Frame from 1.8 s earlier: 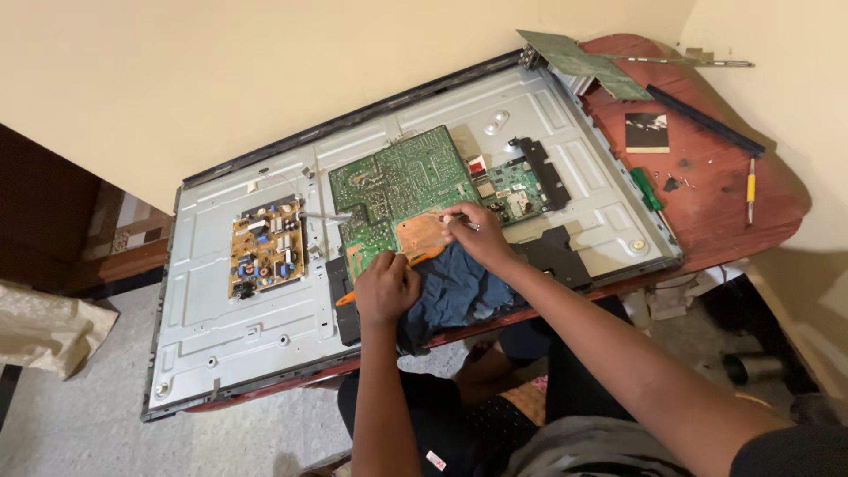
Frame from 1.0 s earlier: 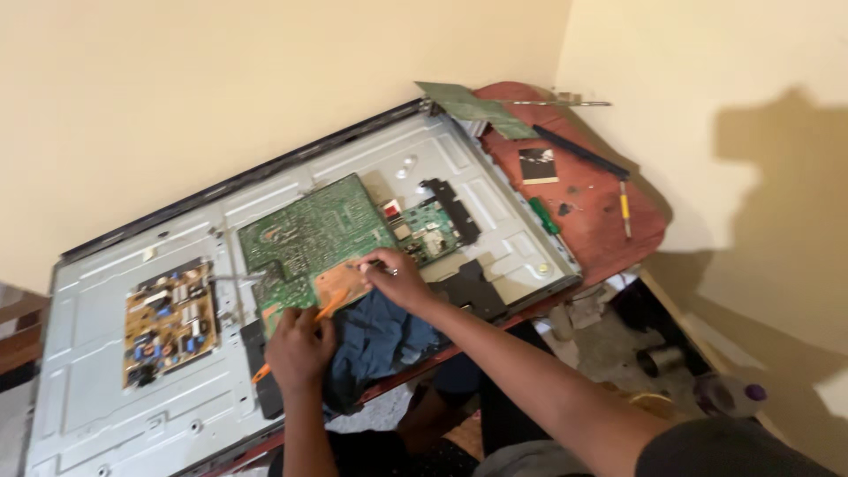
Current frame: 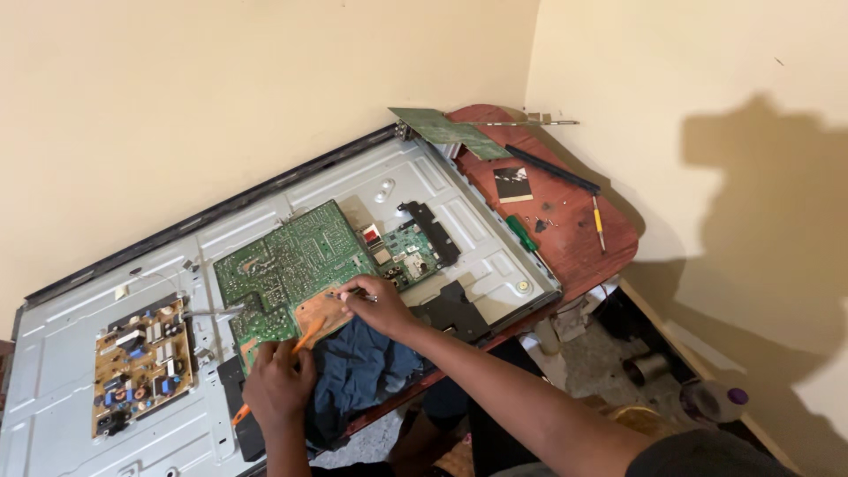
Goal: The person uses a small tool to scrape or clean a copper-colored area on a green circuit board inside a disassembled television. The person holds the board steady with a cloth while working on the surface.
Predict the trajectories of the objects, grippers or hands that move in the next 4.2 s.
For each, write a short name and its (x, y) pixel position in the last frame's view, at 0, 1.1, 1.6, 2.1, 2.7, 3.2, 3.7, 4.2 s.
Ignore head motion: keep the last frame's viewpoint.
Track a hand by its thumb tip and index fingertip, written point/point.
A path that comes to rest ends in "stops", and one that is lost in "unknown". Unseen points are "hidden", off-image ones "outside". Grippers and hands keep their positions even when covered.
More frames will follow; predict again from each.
left hand: (302, 349)/(295, 341) (293, 342)/(284, 324) (288, 346)/(283, 330) (284, 348)/(280, 339) stops

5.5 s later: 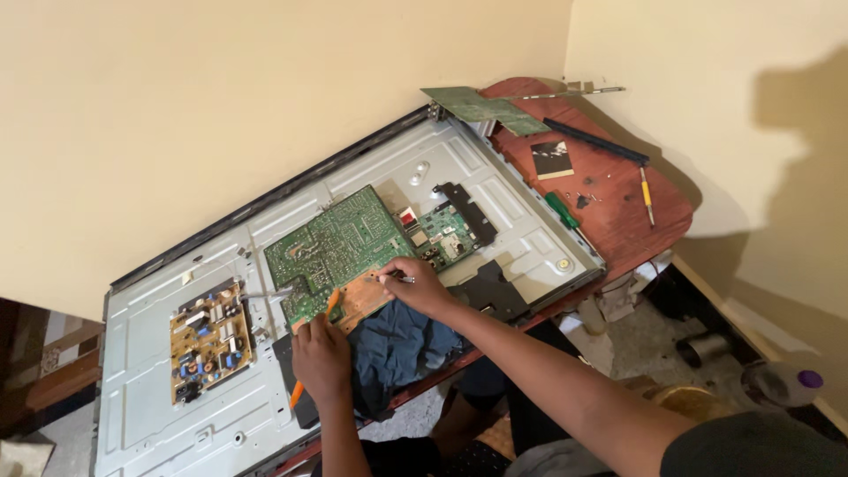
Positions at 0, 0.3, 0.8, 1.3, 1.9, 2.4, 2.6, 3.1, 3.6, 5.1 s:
small metal scraping tool: (395, 277) (394, 277) (396, 278) (398, 278) (396, 278) (398, 280) (398, 278) (396, 277) (395, 254) (393, 280)
right hand: (384, 281)/(382, 279) (384, 279)/(381, 278) (382, 280)/(380, 279) (384, 280)/(381, 278) (386, 279)/(382, 277) (386, 282)/(383, 279) (386, 280)/(383, 278) (384, 280)/(380, 269) (394, 263)/(390, 243) (388, 279)/(392, 275)

